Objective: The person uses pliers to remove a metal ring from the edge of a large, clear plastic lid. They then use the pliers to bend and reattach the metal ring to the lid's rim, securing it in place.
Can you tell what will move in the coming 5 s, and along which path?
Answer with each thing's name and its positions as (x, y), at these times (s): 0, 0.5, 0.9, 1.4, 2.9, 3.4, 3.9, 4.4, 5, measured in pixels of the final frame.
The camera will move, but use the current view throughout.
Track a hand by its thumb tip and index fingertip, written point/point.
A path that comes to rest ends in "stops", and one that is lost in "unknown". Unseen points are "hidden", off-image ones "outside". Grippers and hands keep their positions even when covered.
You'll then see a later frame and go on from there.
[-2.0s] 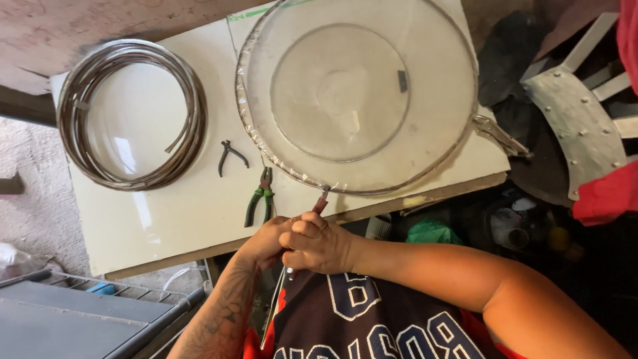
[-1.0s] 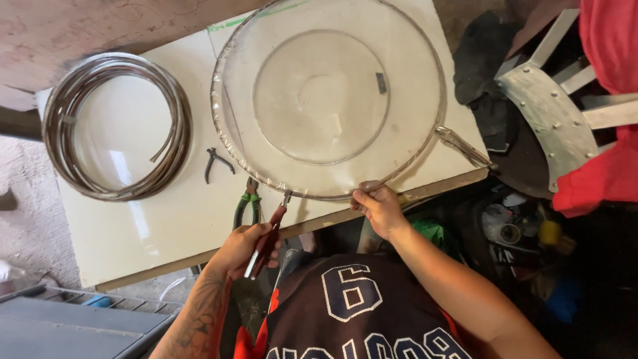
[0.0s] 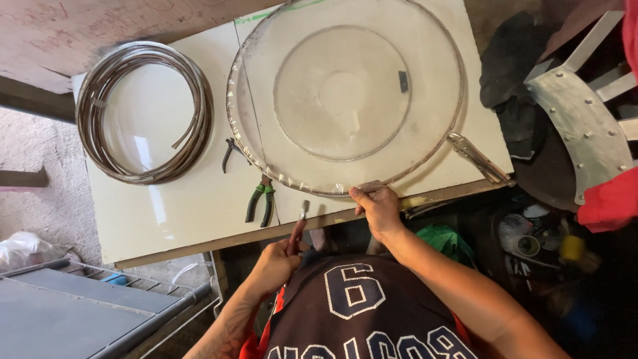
large clear plastic lid with metal rim: (347, 92) (339, 93) (336, 93) (333, 93) (332, 97) (330, 97) (329, 96) (327, 95) (320, 96)
red-handled pliers: (297, 232) (325, 225) (328, 220) (326, 219) (300, 227) (305, 234) (329, 230) (340, 225) (333, 235)
silver locking pliers: (478, 160) (481, 161) (480, 160) (475, 165) (474, 170) (471, 169) (467, 167) (469, 168) (452, 174)
left hand: (301, 265)/(309, 254) (325, 261)/(337, 242) (327, 255)/(338, 235) (330, 251)/(331, 248) (307, 254)/(308, 251) (304, 253)/(311, 246) (327, 248)/(325, 252) (341, 236)/(332, 232) (332, 248)/(329, 252)
right hand: (347, 188)/(352, 195) (337, 183)/(346, 191) (332, 178)/(342, 188) (330, 179)/(340, 189) (345, 183)/(347, 189) (344, 183)/(346, 189) (340, 181)/(344, 189) (336, 177)/(344, 198) (331, 178)/(337, 199)

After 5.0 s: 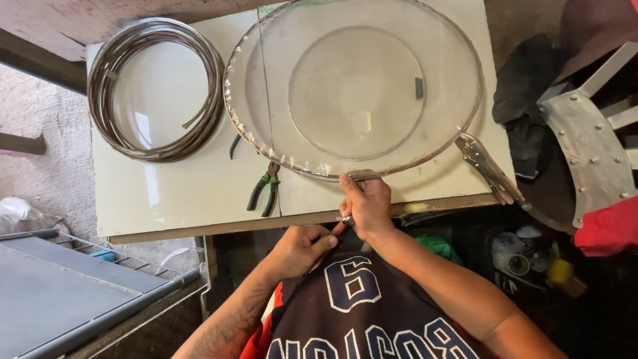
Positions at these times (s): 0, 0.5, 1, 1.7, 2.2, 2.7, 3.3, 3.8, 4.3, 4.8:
large clear plastic lid with metal rim: (353, 86) (354, 84) (352, 85) (349, 89) (354, 94) (353, 112) stops
red-handled pliers: (338, 229) (340, 225) (335, 226) (337, 228) (292, 238) (294, 201) (347, 169) (336, 167) (351, 182) (349, 181)
silver locking pliers: (488, 169) (493, 169) (492, 177) (501, 205) (470, 190) (467, 228) stops
left hand: (335, 242)/(332, 246) (344, 232)/(323, 247) (340, 237)/(319, 239) (340, 239)/(317, 253) (296, 244)/(284, 261) (287, 204)/(291, 225) (335, 170)/(346, 191) (332, 176)/(334, 191) (351, 198)/(348, 203) (345, 198)/(342, 202)
right hand: (343, 172)/(347, 194) (346, 169)/(350, 190) (339, 170)/(345, 190) (337, 165)/(348, 190) (345, 188)/(351, 204) (351, 207)/(353, 210) (360, 202)/(360, 184) (449, 205)/(429, 174) (371, 194)/(372, 179) (367, 199)/(368, 184)

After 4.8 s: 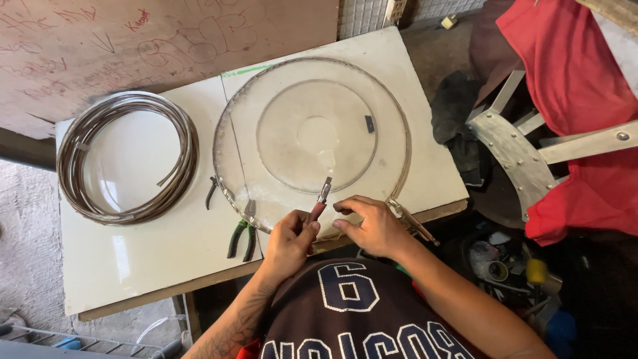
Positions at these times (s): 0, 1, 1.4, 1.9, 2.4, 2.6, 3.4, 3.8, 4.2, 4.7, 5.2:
large clear plastic lid with metal rim: (312, 148) (312, 148) (312, 148) (312, 148) (312, 148) (312, 148) (312, 148) (312, 148) (312, 148) (312, 148) (305, 137)
red-handled pliers: (318, 208) (324, 203) (344, 188) (329, 207) (324, 208) (324, 208) (324, 207) (319, 201) (318, 196) (235, 237) (242, 287)
silver locking pliers: (413, 221) (413, 221) (413, 221) (413, 221) (413, 221) (413, 221) (413, 221) (413, 221) (413, 221) (413, 221) (405, 201)
left hand: (317, 224)/(315, 229) (324, 224)/(323, 215) (321, 208)/(316, 192) (331, 189)/(325, 212) (318, 191)/(317, 217) (316, 189)/(316, 215) (321, 187)/(320, 210) (316, 179)/(317, 204) (317, 191)/(328, 191) (225, 248)/(240, 221) (244, 312)/(255, 280)
right hand: (336, 221)/(335, 208) (328, 220)/(329, 209) (348, 195)/(350, 203) (331, 216)/(348, 229) (333, 231)/(347, 230) (334, 225)/(345, 226) (333, 251)/(353, 229) (327, 222)/(332, 216) (329, 221)/(333, 204) (360, 236)/(360, 238) (354, 231)/(353, 224)

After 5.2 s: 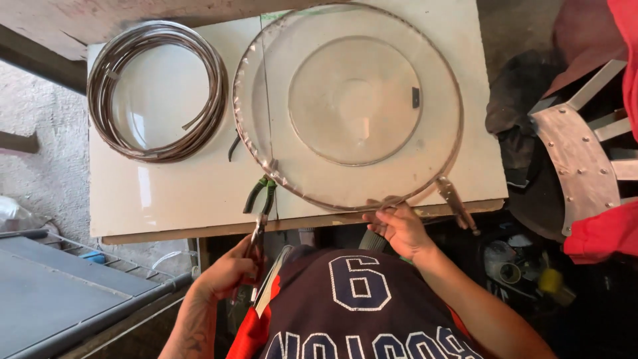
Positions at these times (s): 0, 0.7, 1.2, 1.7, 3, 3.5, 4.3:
large clear plastic lid with metal rim: (348, 106) (361, 102) (359, 120) (336, 54) (352, 23) (354, 18) (360, 96)
red-handled pliers: (254, 247) (253, 194) (231, 139) (144, 115) (65, 151) (73, 133) (243, 116)
silver locking pliers: (457, 204) (482, 191) (498, 198) (537, 187) outside (633, 174) (484, 176)
left hand: (253, 273)/(268, 243) (270, 196)/(266, 198) (256, 139)/(247, 142) (198, 139)/(178, 124) (127, 146)/(47, 94) (145, 135)/(95, 99) (255, 128)/(246, 130)
right hand: (377, 214)/(377, 206) (393, 185)/(397, 195) (403, 211)/(413, 199) (399, 219)/(413, 201) (407, 210)/(431, 197) (408, 207)/(431, 193) (390, 193)/(401, 188)

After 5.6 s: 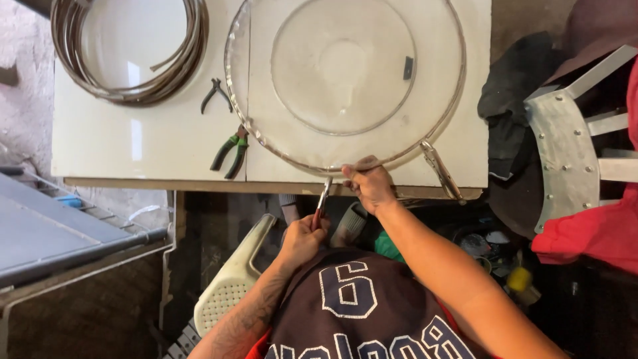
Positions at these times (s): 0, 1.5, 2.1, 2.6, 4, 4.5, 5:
large clear plastic lid with metal rim: (345, 62) (330, 32) (326, 13) (322, 15) (325, 29) stops
red-handled pliers: (320, 207) (318, 155) (315, 135) (313, 141) (305, 159) (305, 147) (302, 152)
silver locking pliers: (442, 172) (473, 145) (486, 132) (474, 134) (464, 146) (475, 138) (470, 141)
left hand: (326, 231)/(325, 222) (318, 196)/(328, 164) (314, 183)/(326, 151) (312, 184)/(323, 155) (301, 197)/(315, 169) (300, 181)/(311, 164) (299, 192)/(303, 188)
right hand: (338, 164)/(354, 171) (332, 115)/(351, 124) (353, 90)/(349, 98) (335, 90)/(331, 104) (338, 111)/(338, 125) (348, 102)/(344, 119) (346, 104)/(343, 118)

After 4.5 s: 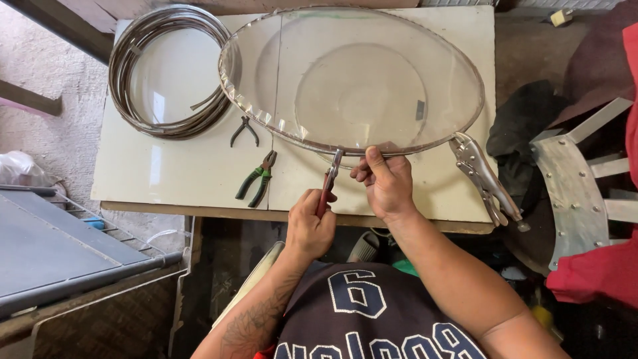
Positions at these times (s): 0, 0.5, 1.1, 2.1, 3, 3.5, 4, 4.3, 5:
large clear plastic lid with metal rim: (352, 80) (352, 82) (351, 95) (352, 101) (350, 104) (351, 103) (353, 104) (354, 103) (354, 96)
red-handled pliers: (329, 183) (327, 188) (314, 208) (318, 219) (319, 226) (313, 233) (316, 224) (320, 220) (320, 209)
silver locking pliers: (484, 181) (480, 184) (452, 201) (438, 210) (431, 213) (439, 208) (449, 204) (455, 202) (473, 195)
left hand: (324, 214)/(335, 199) (324, 224)/(327, 220) (310, 242)/(311, 245) (314, 248)/(313, 251) (320, 255)/(324, 249) (310, 263)/(318, 242) (314, 252)/(323, 229) (318, 251)/(326, 235) (319, 234)/(331, 219)
right hand: (370, 146)/(366, 160) (368, 148)/(364, 160) (350, 173)/(348, 186) (337, 190)/(343, 197) (336, 198)/(339, 204) (344, 199)/(349, 199) (348, 194)/(355, 190) (350, 193)/(357, 187) (363, 184)/(369, 175)

